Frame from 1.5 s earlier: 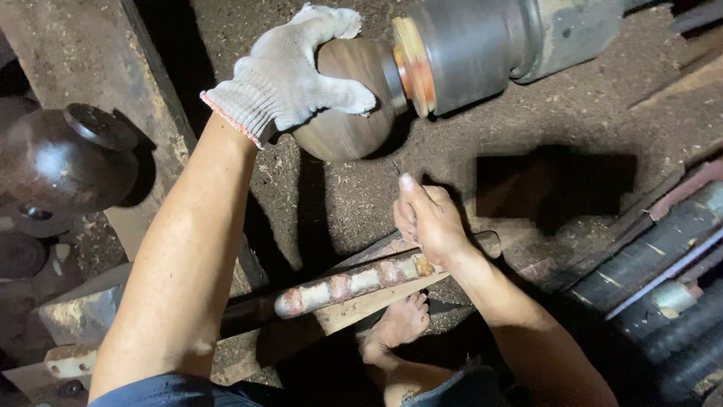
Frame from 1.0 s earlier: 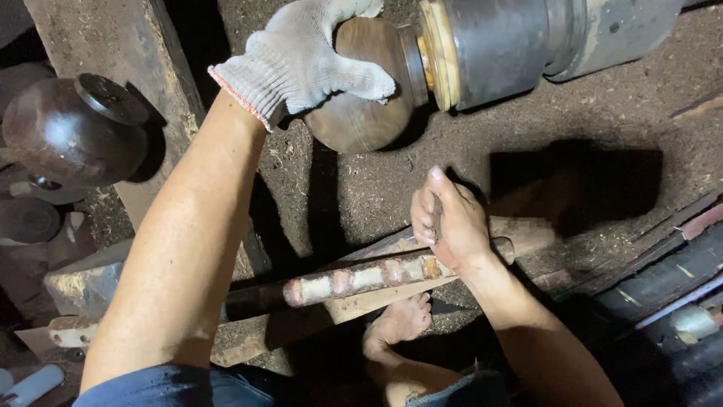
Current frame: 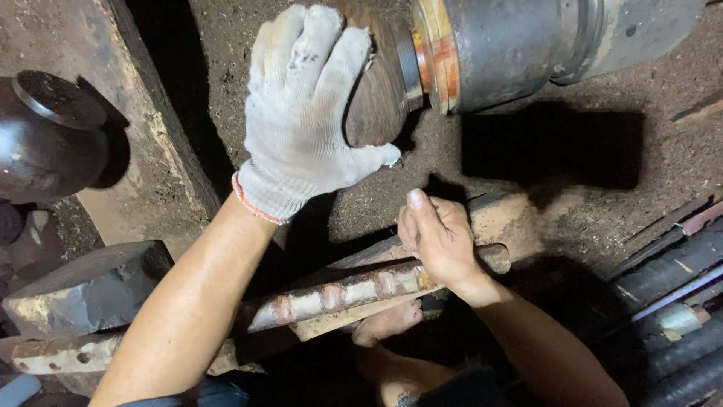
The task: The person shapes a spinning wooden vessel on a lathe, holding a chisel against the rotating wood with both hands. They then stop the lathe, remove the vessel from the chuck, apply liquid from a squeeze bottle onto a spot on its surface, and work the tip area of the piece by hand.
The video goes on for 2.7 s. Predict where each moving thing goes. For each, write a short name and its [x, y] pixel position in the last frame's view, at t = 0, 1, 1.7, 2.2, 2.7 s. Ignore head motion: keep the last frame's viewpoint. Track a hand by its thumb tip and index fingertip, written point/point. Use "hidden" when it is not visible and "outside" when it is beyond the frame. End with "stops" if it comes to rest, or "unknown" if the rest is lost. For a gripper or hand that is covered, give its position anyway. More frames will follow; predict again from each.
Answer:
round wooden vessel: [359, 77] [341, 76] [322, 84] [320, 84] [312, 84]
left hand: [393, 153]/[355, 36] [283, 41]/outside [229, 21]/outside [220, 27]/[240, 2] [171, 30]/[221, 17]
right hand: [423, 194]/[422, 236] [296, 84]/outside [277, 73]/[286, 12] [288, 108]/[319, 19] [281, 141]/[298, 45]

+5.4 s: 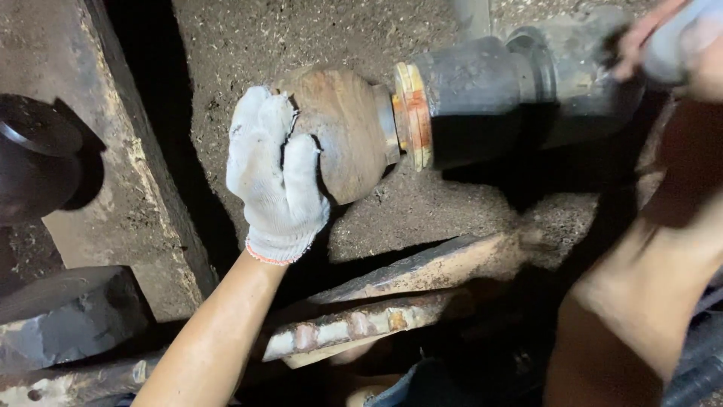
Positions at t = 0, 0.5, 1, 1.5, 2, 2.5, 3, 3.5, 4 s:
plastic squeeze bottle with thin nozzle: hidden [496, 168] [483, 152] [484, 172] [489, 180] [493, 181] [508, 175] [506, 178] [499, 179]
left hand: [296, 139]/[284, 107] [305, 151]/[286, 115] [303, 154]/[285, 117] [303, 146]/[290, 114] [295, 131]/[282, 109] stops

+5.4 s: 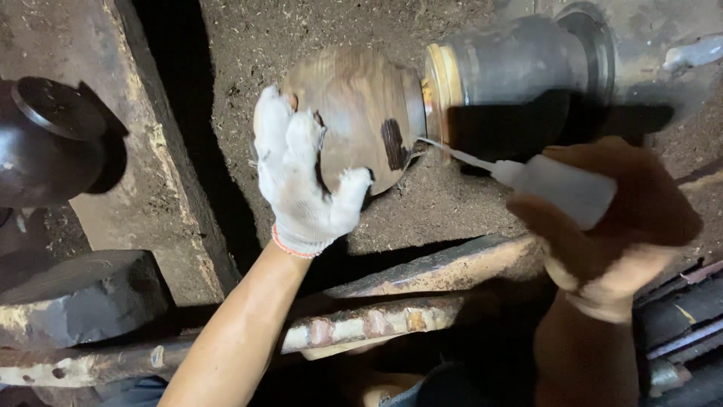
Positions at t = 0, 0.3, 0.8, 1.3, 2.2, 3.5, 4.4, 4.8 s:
round wooden vessel: [348, 120] [349, 116] [348, 116] [352, 119] [357, 115] [355, 113] [361, 110] [351, 105]
plastic squeeze bottle with thin nozzle: [561, 190] [532, 177] [527, 173] [518, 166] [515, 177] [541, 114] [536, 138] [615, 115]
left hand: [349, 161]/[303, 107] [371, 190]/[314, 134] [372, 186]/[313, 133] [379, 189]/[323, 132] [334, 128]/[308, 80] [333, 149]/[304, 92] [335, 45]/[331, 34] [324, 72]/[316, 42]
right hand: [518, 189]/[558, 152] [484, 175]/[525, 142] [483, 178]/[519, 142] [474, 166]/[507, 137] [484, 179]/[503, 156] [509, 122]/[527, 100] [496, 145]/[521, 113] [568, 127]/[606, 107]

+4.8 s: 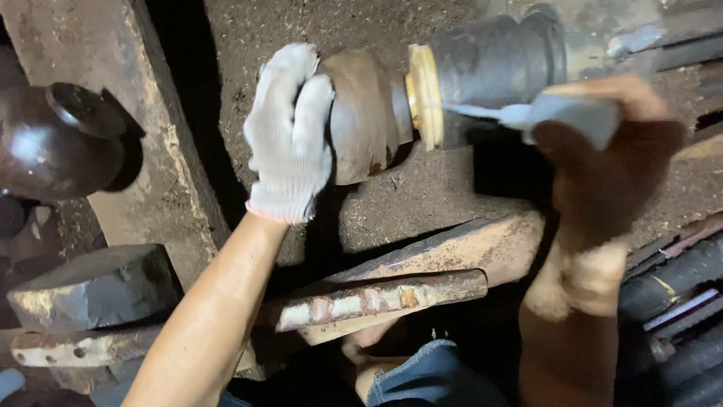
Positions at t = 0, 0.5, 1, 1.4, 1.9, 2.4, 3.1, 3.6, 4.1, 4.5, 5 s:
round wooden vessel: [345, 115] [349, 127] [348, 117] [351, 118] [355, 121] [351, 123] [349, 120] [355, 118] [361, 116] [357, 118] [342, 128]
plastic squeeze bottle with thin nozzle: [568, 120] [555, 149] [492, 154] [495, 158] [483, 159] [503, 118] [516, 131] [549, 161] [527, 161] [533, 172] [512, 258]
left hand: [320, 86]/[314, 61] [323, 97]/[327, 90] [286, 99]/[277, 68] [282, 102]/[273, 74] [285, 102]/[279, 72] [305, 104]/[298, 79] [310, 141]/[293, 100] [334, 52]/[332, 45] [338, 41]/[340, 46] [332, 48]/[334, 47] [329, 139]/[318, 109]
right hand: [531, 130]/[562, 114] [532, 145]/[545, 131] [465, 155]/[488, 132] [462, 162]/[485, 140] [455, 164]/[478, 134] [470, 119]/[481, 107] [490, 129]/[502, 113] [527, 154]/[546, 142] [507, 154]/[534, 137] [519, 217]/[556, 201] [502, 277]/[527, 260]

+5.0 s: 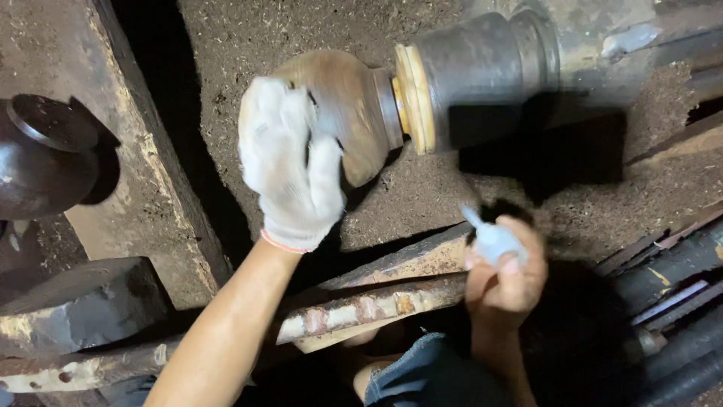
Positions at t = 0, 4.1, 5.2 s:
round wooden vessel: [330, 118] [290, 103] [301, 81]
plastic squeeze bottle with thin nozzle: [498, 243] [333, 166] [246, 162]
left hand: [318, 128]/[305, 99] [24, 331]/outside [238, 159]/[240, 132]
right hand: [489, 261]/[513, 244] [326, 195]/[353, 156] [314, 65]/[308, 48]

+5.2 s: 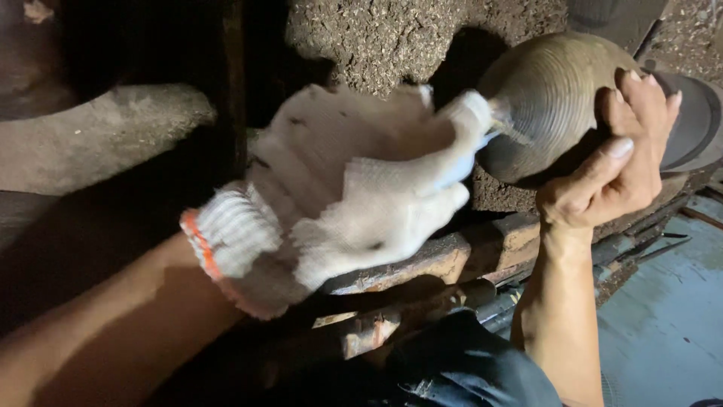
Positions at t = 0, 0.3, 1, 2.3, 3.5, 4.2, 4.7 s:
round wooden vessel: [559, 109] [532, 110] [519, 115] [529, 125] [531, 137] [531, 139] [525, 142]
left hand: [443, 155]/[447, 107] [508, 145]/[509, 115] [506, 152]/[502, 128] [423, 164]/[415, 148] [458, 184]/[458, 155] [458, 192]/[469, 140] [446, 186]/[436, 156]
right hand: [626, 136]/[604, 90] [612, 122]/[584, 86] [603, 99]/[566, 78] [613, 122]/[580, 95] [597, 130]/[560, 105] [604, 133]/[571, 105] [601, 128]/[567, 108]

